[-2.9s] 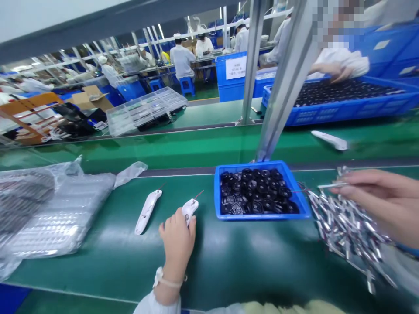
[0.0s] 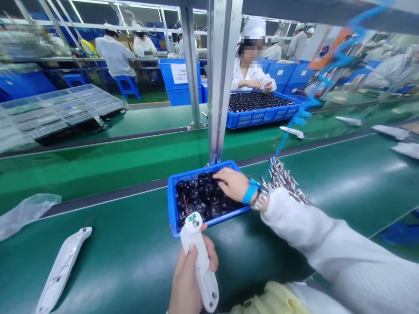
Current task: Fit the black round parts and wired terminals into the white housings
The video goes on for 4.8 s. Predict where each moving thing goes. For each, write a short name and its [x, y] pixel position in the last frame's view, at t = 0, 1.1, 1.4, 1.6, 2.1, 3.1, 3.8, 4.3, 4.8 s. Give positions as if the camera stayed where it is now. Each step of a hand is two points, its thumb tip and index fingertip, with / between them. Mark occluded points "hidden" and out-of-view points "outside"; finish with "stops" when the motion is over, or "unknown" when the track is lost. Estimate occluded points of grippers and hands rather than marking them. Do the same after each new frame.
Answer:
white plastic housing: [200, 260] [194, 277] [202, 286] [204, 284] [205, 269] [221, 228] [314, 135] [250, 134] [252, 143]
black round part: hidden [212, 226] [200, 231] [201, 228] [200, 225] hidden hidden hidden hidden
left hand: [196, 244]/[203, 230] [194, 252]/[208, 242] [201, 253]/[215, 247] [201, 251]/[213, 244] [205, 252]/[210, 244] [218, 246]/[217, 236] [261, 237]/[267, 217] unknown
right hand: [219, 187]/[213, 181] [213, 227]/[208, 217] [205, 229]/[206, 222] [203, 227]/[205, 218] [202, 228]/[204, 223] [226, 219]/[212, 212] [293, 187]/[292, 184] [250, 142]/[252, 145] [256, 181]/[260, 181]

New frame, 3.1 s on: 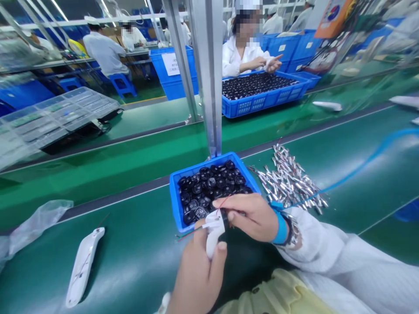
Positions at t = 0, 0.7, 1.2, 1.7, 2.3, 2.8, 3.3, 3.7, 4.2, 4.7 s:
white plastic housing: [214, 232] [298, 144] [248, 122] [283, 118] stops
white plastic housing: [84, 266] [84, 266] [84, 266] [84, 266] [82, 261] [163, 295] [176, 294] [181, 264] [188, 252] [203, 257]
wired metal terminal: hidden hidden hidden hidden hidden [217, 252] [222, 243] [211, 218] [214, 216] [208, 227]
left hand: [220, 242]/[219, 231] [264, 230]/[269, 210] unknown
right hand: [226, 215]/[211, 209] [297, 175]/[296, 171] [250, 131]/[253, 134] [259, 171]/[262, 171] [265, 156]/[264, 152] [238, 265]/[222, 289] [240, 247]/[237, 268] [222, 218]/[220, 212] [223, 218]/[228, 211] [213, 230]/[215, 235]

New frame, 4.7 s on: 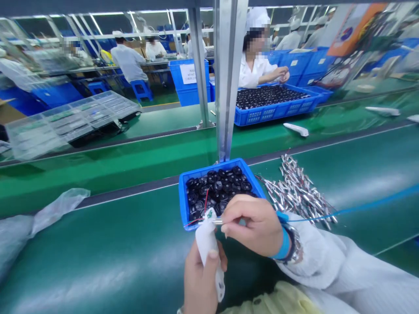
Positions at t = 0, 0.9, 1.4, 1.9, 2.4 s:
white plastic housing: [209, 251] [204, 226] [196, 231] [192, 238] [202, 263]
wired metal terminal: [217, 222] [205, 212] hidden hidden hidden
black round part: hidden hidden hidden [213, 204] [208, 219]
left hand: [212, 247]/[219, 246] [211, 237]/[219, 239] [202, 230]/[209, 222] [197, 237]/[212, 228] [202, 244]/[214, 239]
right hand: [222, 225]/[224, 229] [210, 218]/[206, 219] [223, 176]/[221, 175] [215, 206]/[211, 201] [212, 218]/[206, 216]

